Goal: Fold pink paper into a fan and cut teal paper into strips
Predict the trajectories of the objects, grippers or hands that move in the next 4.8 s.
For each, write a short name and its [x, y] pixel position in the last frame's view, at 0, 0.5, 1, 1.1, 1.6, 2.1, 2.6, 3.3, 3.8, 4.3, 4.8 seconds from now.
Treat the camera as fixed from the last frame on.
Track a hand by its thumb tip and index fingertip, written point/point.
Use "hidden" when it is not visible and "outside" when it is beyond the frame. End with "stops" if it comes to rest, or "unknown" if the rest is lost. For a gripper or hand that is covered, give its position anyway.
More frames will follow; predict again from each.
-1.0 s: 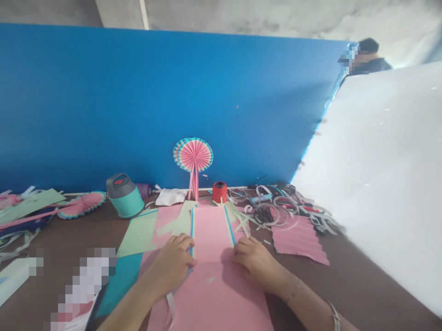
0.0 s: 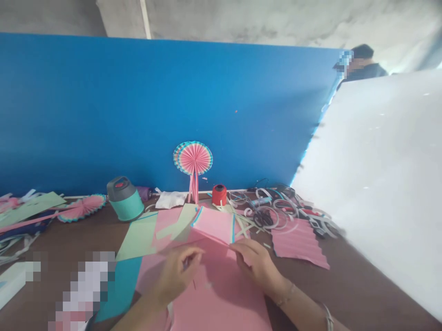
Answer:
pink paper sheet with teal edge strips: [214, 227] [202, 227] [216, 242] [219, 243] [211, 233] [211, 236] stops
left hand: [198, 254]/[202, 260] [196, 248]/[196, 251] [192, 254]/[199, 257] [195, 257]/[202, 260] [203, 262]/[210, 265] [205, 262]/[210, 266] [195, 261]/[201, 267] [196, 261]/[200, 266] [192, 267]/[198, 269] [187, 263]/[191, 270] [188, 259]/[188, 267]
right hand: [241, 253]/[230, 250] [228, 276]/[216, 268] [236, 270]/[234, 257] [236, 272]/[235, 254] [242, 258]/[228, 245] [237, 257]/[236, 261] [243, 262]/[233, 257] [243, 263]/[235, 260] [238, 258]/[234, 261] [239, 256]/[237, 261] [236, 252]/[241, 261]

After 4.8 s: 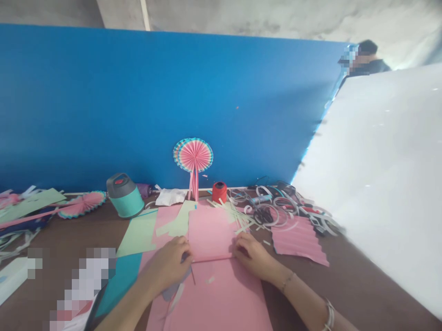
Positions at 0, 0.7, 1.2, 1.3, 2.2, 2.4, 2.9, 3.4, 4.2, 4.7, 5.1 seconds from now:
pink paper sheet with teal edge strips: [211, 234] [210, 232] [209, 233] [209, 233] [209, 231] [210, 232] [210, 232] [215, 227] [200, 235] [209, 234] [209, 235]
left hand: [188, 256]/[188, 264] [188, 253]/[188, 262] [187, 254]/[186, 263] [187, 254]/[186, 263] [187, 262]/[211, 248] [187, 265]/[216, 255] [181, 260]/[195, 268] [186, 250]/[196, 250] [186, 243]/[189, 245] [204, 260]/[206, 266] [194, 258]/[197, 261]
right hand: [236, 249]/[240, 258] [234, 244]/[241, 254] [234, 245]/[240, 253] [234, 245]/[240, 253] [235, 249]/[227, 245] [230, 255]/[217, 253] [234, 257]/[227, 257] [232, 248]/[230, 253] [235, 265]/[229, 256] [233, 258]/[232, 261] [232, 250]/[226, 253]

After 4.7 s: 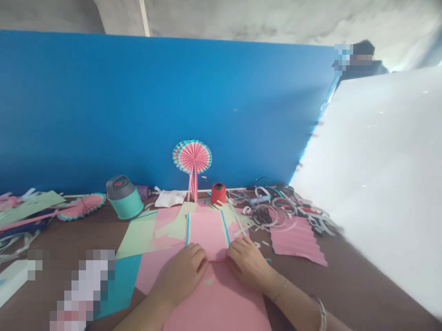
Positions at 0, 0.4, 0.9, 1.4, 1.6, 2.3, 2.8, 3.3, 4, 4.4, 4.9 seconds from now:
left hand: [203, 261]/[205, 267] [193, 259]/[196, 262] [193, 256]/[191, 262] [193, 251]/[184, 266] [192, 257]/[187, 267] [188, 257]/[189, 261] [187, 258]/[189, 262] [184, 260]/[200, 255] [193, 262]/[203, 266] [177, 259]/[194, 268] [196, 247]/[198, 255]
right hand: [232, 259]/[231, 262] [231, 251]/[225, 254] [235, 251]/[231, 256] [236, 252]/[233, 256] [235, 252]/[233, 256] [236, 252]/[232, 256] [236, 252]/[232, 256] [235, 252]/[230, 252] [231, 259]/[226, 261] [235, 260]/[233, 264] [234, 253]/[223, 251]

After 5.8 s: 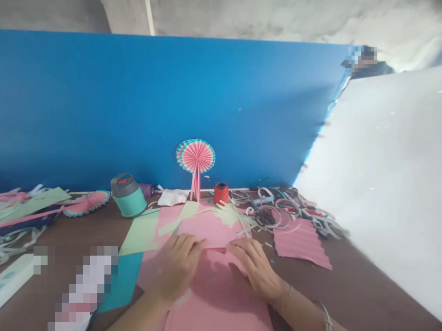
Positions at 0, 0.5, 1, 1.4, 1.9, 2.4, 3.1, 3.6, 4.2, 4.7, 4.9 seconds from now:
pink paper sheet with teal edge strips: [209, 231] [210, 235] [210, 238] stops
left hand: [198, 250]/[207, 244] [208, 261]/[215, 260] [194, 260]/[196, 274] [195, 257]/[198, 267] [195, 258]/[198, 268] [195, 259]/[199, 268] [191, 260]/[194, 265] [190, 259]/[194, 264] [189, 259]/[194, 263] [189, 261]/[194, 265] [190, 263]/[196, 266]
right hand: [236, 262]/[226, 249] [234, 260]/[231, 263] [235, 256]/[227, 256] [236, 261]/[231, 257] [243, 270]/[230, 261] [241, 267]/[231, 262] [239, 256]/[232, 262] [240, 257]/[235, 259] stops

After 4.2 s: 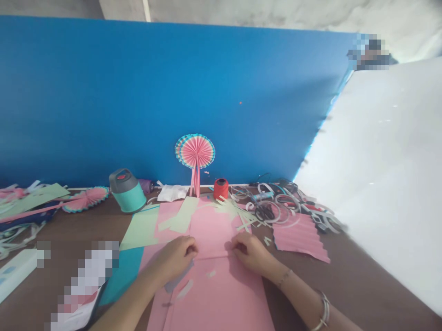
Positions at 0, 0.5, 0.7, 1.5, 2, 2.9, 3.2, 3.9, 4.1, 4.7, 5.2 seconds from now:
left hand: [189, 253]/[194, 257] [189, 255]/[194, 259] [190, 257]/[196, 260] [193, 249]/[196, 256] [194, 249]/[196, 257] [194, 244]/[193, 253] [193, 246]/[194, 254] [193, 247]/[195, 254] [190, 249]/[202, 248] [190, 254]/[212, 254] [180, 248]/[198, 246]

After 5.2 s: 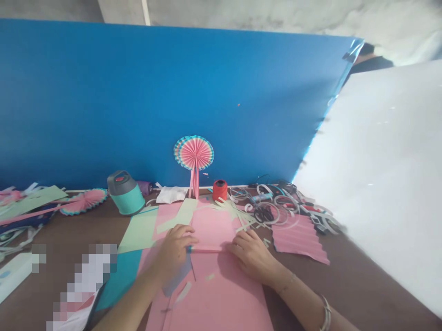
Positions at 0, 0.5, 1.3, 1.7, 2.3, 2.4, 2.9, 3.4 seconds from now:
left hand: [179, 250]/[197, 248] [205, 240]/[203, 254] [205, 252]/[213, 250] [203, 254]/[206, 260] [195, 249]/[197, 253] stops
right hand: [237, 251]/[228, 249] [230, 256]/[221, 254] [232, 252]/[227, 246] [235, 251]/[229, 253] [235, 245]/[232, 250] stops

